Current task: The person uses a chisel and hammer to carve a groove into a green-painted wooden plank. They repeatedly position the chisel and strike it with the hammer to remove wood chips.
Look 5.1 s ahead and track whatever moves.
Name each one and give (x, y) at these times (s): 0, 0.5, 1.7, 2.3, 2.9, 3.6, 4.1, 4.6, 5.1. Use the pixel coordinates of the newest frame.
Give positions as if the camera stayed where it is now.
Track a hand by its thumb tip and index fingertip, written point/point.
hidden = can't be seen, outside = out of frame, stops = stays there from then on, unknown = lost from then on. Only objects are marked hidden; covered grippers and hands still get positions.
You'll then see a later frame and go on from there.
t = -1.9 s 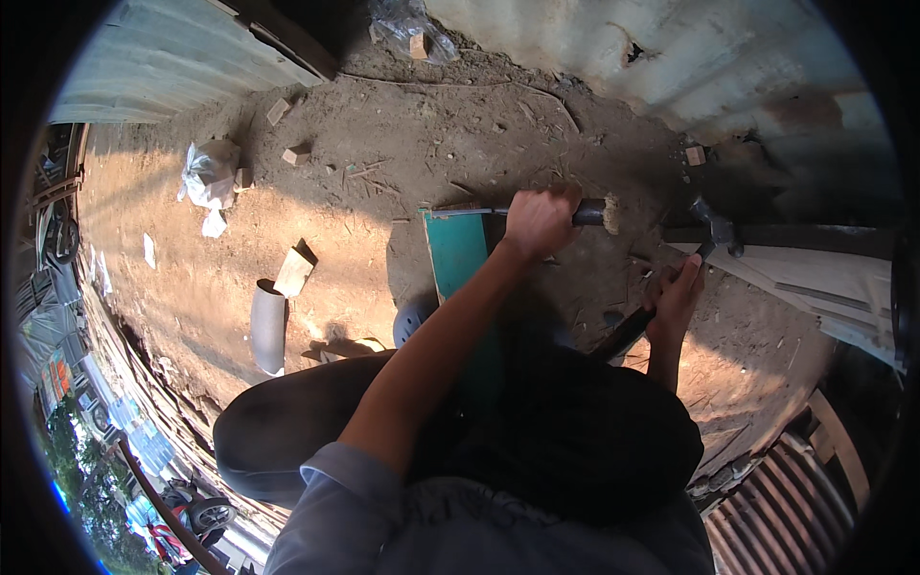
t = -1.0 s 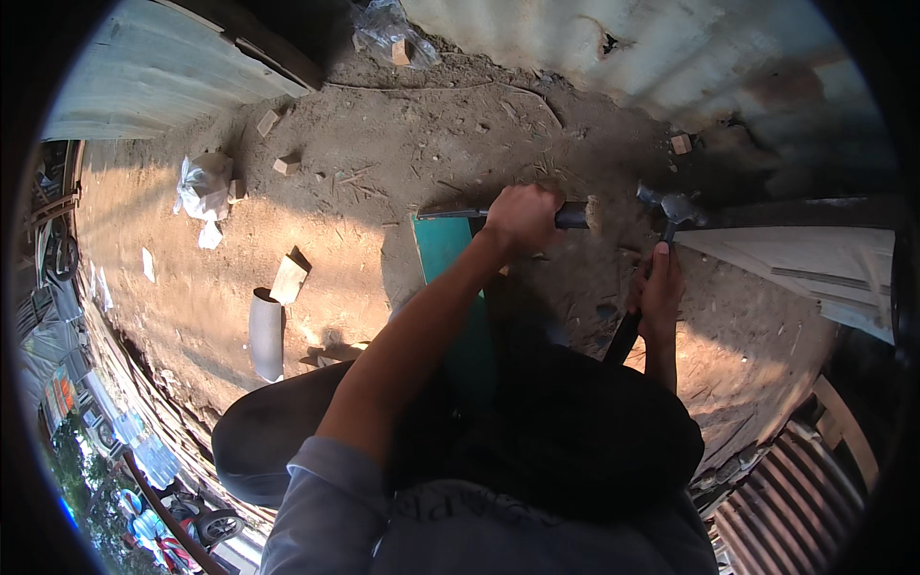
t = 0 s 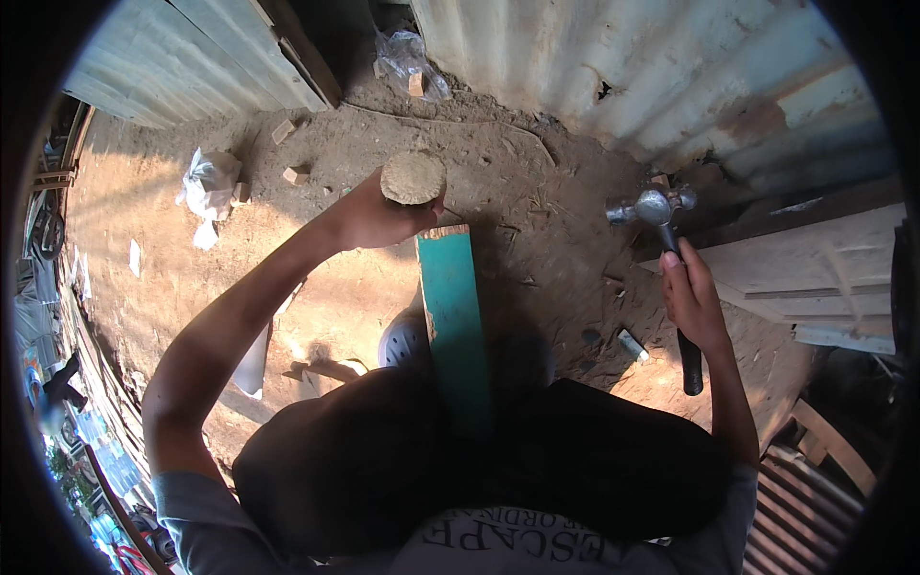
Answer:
chisel with a mushroomed wooden handle: (417, 193) (386, 169) (380, 187) (384, 198) (437, 316) (439, 320) (407, 296) (441, 316) (437, 320)
ball-peen hammer with a black handle: (676, 273) (614, 280) (611, 277) (608, 276) (620, 280) (560, 404) (576, 387) (582, 384) (575, 388)
left hand: (439, 211)/(440, 201) (400, 188)/(407, 178) (399, 205)/(400, 199) (406, 219)/(406, 209) (449, 356)/(460, 342) (455, 365)/(457, 345) (429, 330)/(426, 314) (455, 358)/(464, 344) (454, 369)/(464, 355)
right hand: (668, 252)/(666, 269) (605, 284)/(620, 285) (596, 294)/(610, 283) (594, 294)/(610, 284) (603, 294)/(616, 282) (510, 467)/(526, 434) (514, 464)/(530, 432) (517, 441)/(541, 411) (510, 448)/(537, 413)

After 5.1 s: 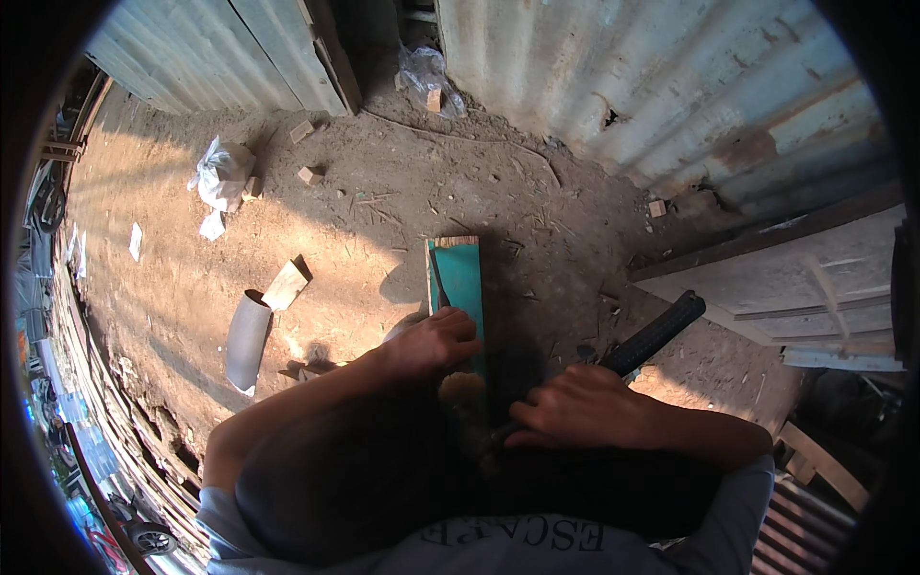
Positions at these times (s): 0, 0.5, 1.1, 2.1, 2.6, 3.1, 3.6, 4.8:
chisel with a mushroomed wooden handle: (447, 321) (448, 324) (448, 321) (428, 239) (444, 219) (440, 214) (463, 212) (468, 206)
ball-peen hammer with a black handle: (578, 388) (572, 395) (574, 393) (569, 253) (533, 216) (575, 148) (621, 175) (592, 212)
left hand: (460, 370)/(471, 356) (460, 373)/(470, 360) (460, 371)/(473, 358) (455, 253)/(447, 228) (462, 231)/(465, 211) (464, 229)/(462, 214) (481, 225)/(480, 212) (483, 227)/(486, 210)
right hand: (515, 445)/(540, 413) (510, 455)/(540, 422) (517, 450)/(544, 419) (528, 273)/(553, 263) (503, 225)/(511, 210) (550, 148)/(575, 161) (523, 198)/(548, 205) (553, 210)/(577, 211)

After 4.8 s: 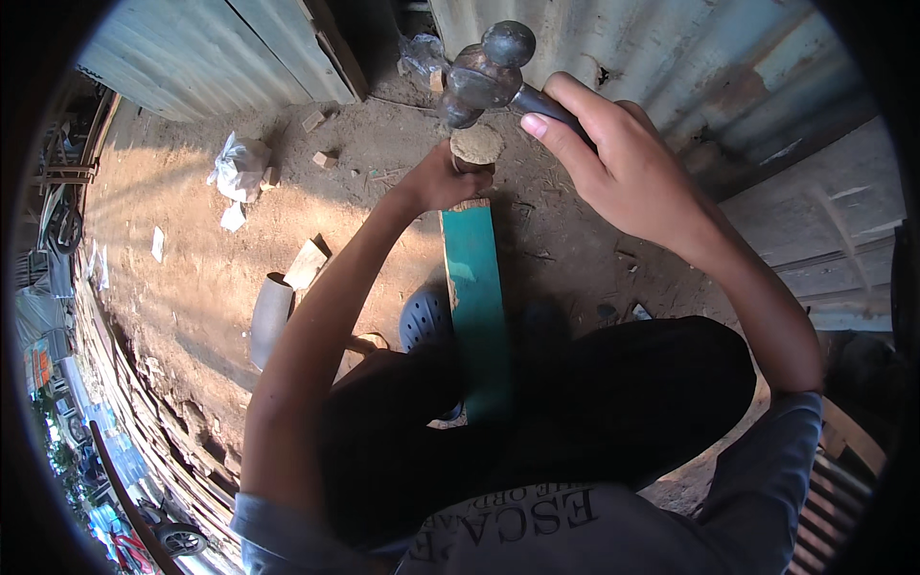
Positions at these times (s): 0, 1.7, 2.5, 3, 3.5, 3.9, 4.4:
chisel with a mushroomed wooden handle: (473, 161) (482, 276) (471, 289) (482, 305) (460, 293) (451, 306) (449, 295)
ball-peen hammer with a black handle: (572, 125) (570, 200) (571, 341) (571, 322) (564, 309) (568, 307) (576, 313)
left hand: (489, 179)/(491, 164) (502, 305)/(500, 287) (484, 324)/(486, 311) (496, 317)/(499, 305) (455, 307)/(465, 275) (457, 305)/(461, 286) (468, 329)/(466, 307)
right hand: (533, 123)/(560, 129) (509, 202)/(535, 190) (536, 407)/(536, 393) (535, 387)/(541, 376) (533, 373)/(539, 366) stops

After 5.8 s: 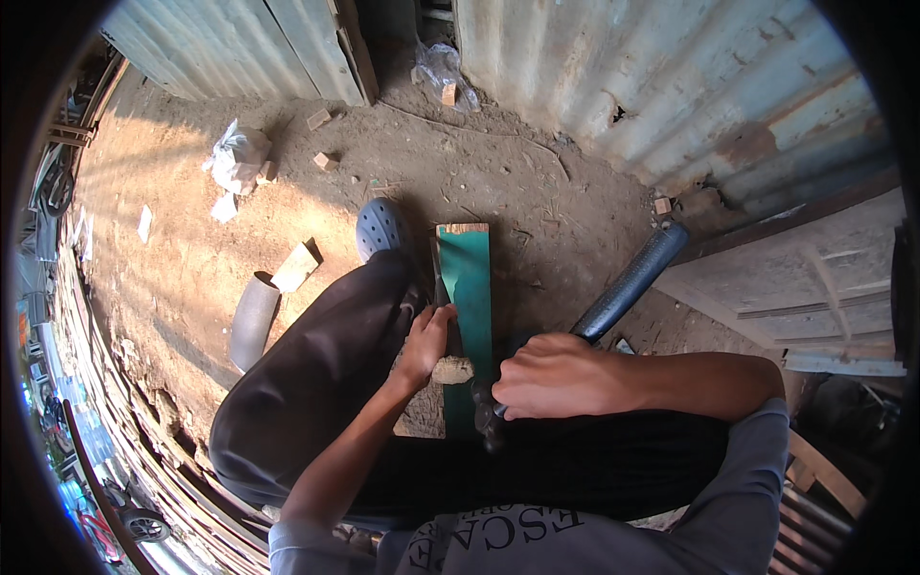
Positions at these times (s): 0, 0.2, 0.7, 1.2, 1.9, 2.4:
ball-peen hammer with a black handle: (569, 345) (574, 348) (573, 350) (567, 346) (567, 376) (557, 362)
left hand: (446, 307)/(454, 319) (439, 309)/(456, 317) (449, 303)/(459, 310) (459, 296)/(467, 309) (461, 328)/(463, 319) (455, 317)/(457, 314)
right hand: (515, 414)/(528, 397) (510, 415)/(525, 398) (514, 419)/(529, 400) (497, 412)/(528, 375) (503, 448)/(523, 424) (497, 424)/(517, 405)

